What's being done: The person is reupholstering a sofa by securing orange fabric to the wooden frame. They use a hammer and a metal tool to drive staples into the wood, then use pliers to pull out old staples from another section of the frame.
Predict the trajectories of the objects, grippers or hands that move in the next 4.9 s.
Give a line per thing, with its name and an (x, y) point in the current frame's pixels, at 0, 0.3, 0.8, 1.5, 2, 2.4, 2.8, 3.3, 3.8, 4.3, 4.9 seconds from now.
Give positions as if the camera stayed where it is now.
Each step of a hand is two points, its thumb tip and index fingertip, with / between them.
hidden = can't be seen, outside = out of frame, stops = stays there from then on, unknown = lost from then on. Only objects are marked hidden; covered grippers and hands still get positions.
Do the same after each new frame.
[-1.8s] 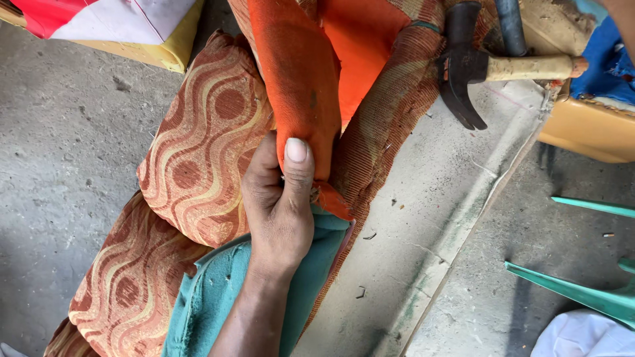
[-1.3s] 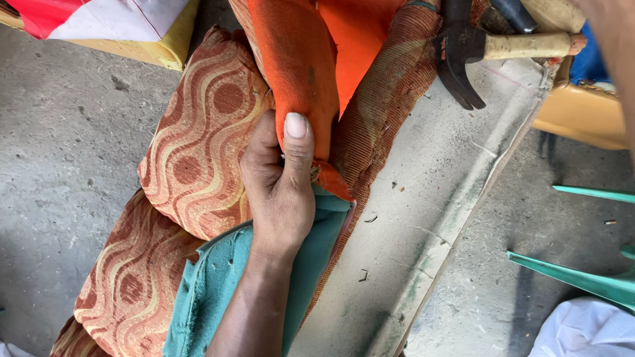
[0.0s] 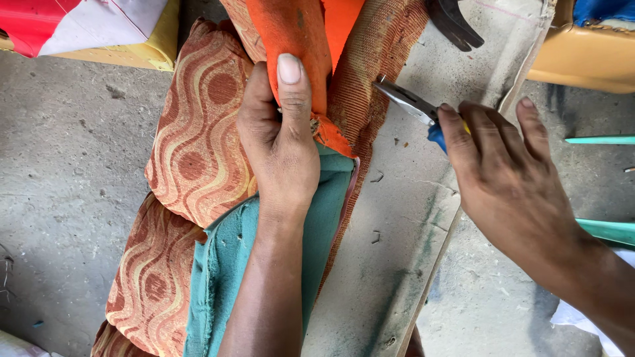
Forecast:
blue and yellow needle-nose pliers: (435, 121) (435, 128) (437, 128) (393, 146) (425, 133) (424, 129) (428, 130) (423, 192) (399, 229) (409, 212) (409, 210)
orange fabric piece: (296, 45) (296, 42) (294, 36) (293, 39) (296, 42) (293, 37) (296, 41) (302, 65) (295, 77) (269, 73) (254, 68)
left hand: (290, 68)/(310, 97) (289, 67)/(310, 96) (291, 67)/(310, 96) (293, 67)/(313, 103) (295, 68)/(318, 101) (294, 66)/(315, 101) (294, 70)/(313, 107) (294, 74)/(312, 98) (286, 96)/(298, 115) (300, 125)/(292, 122) (284, 152)/(286, 151)
right hand: (469, 150)/(457, 108) (443, 168)/(453, 111) (445, 147)/(403, 150) (414, 153)/(374, 155) (417, 169)/(437, 135) (411, 175)/(461, 105) (430, 169)/(442, 148) (441, 208)/(412, 215) (440, 266)/(409, 263) (453, 206)/(414, 224) (414, 250)/(403, 242)

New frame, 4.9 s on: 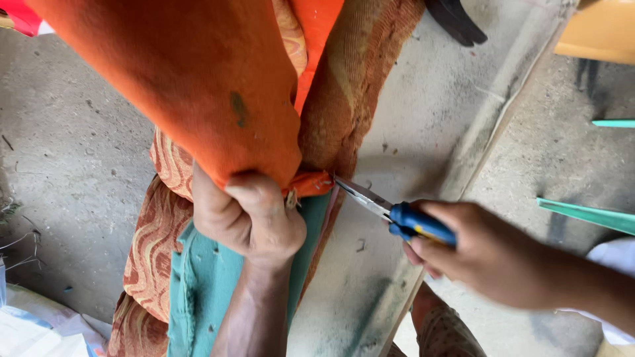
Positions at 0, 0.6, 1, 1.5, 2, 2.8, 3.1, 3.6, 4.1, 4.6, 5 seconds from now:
blue and yellow needle-nose pliers: (399, 216) (352, 252) (444, 287) (472, 279) (429, 248) (403, 233) (402, 230) (388, 236) (358, 255) (366, 270) (365, 274)
orange fabric piece: (208, 84) (221, 65) (248, 76) (258, 95) (254, 103) (258, 101) (256, 99) (239, 92) (216, 70) (240, 44) (259, 63)
left hand: (240, 181)/(255, 167) (161, 139)/(189, 84) (180, 98)/(210, 61) (222, 54)/(236, 53) (190, 75)/(207, 58) (186, 83)/(217, 56) (184, 86)/(208, 56) (171, 102)/(169, 63) (154, 132)/(167, 80) (173, 72)/(209, 43) (196, 90)/(220, 64)
right hand: (399, 260)/(391, 248) (371, 310)/(360, 288) (442, 296)/(429, 285) (478, 275)/(457, 274) (473, 277)/(447, 252) (436, 250)/(416, 244) (432, 252)/(411, 258) (424, 260)/(378, 252) (362, 274)/(342, 255) (352, 284)/(354, 261) (365, 298)/(349, 271)

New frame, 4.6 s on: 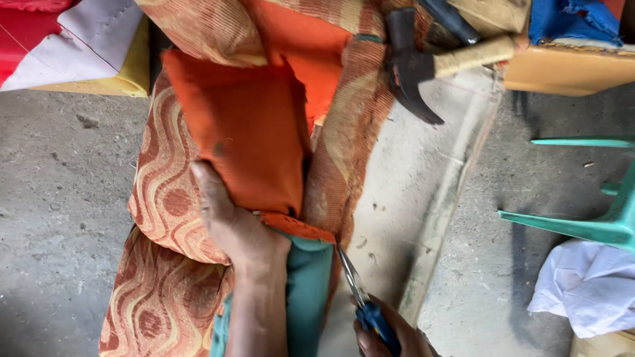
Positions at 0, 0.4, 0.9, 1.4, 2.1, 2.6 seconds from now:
blue and yellow needle-nose pliers: (364, 307) (364, 312) (414, 326) (466, 340) (430, 159) outside
orange fabric piece: (248, 134) (260, 141) (259, 123) (251, 136) stops
left hand: (195, 166)/(220, 132) (208, 172)/(224, 143) (205, 145)/(212, 115) (199, 153)/(222, 125) (198, 154)/(218, 118) (198, 155)/(227, 126)
right hand: (354, 323)/(352, 299) (368, 336)/(349, 311) (402, 343)/(399, 312) (461, 338)/(459, 294) (420, 189)/(443, 134) outside

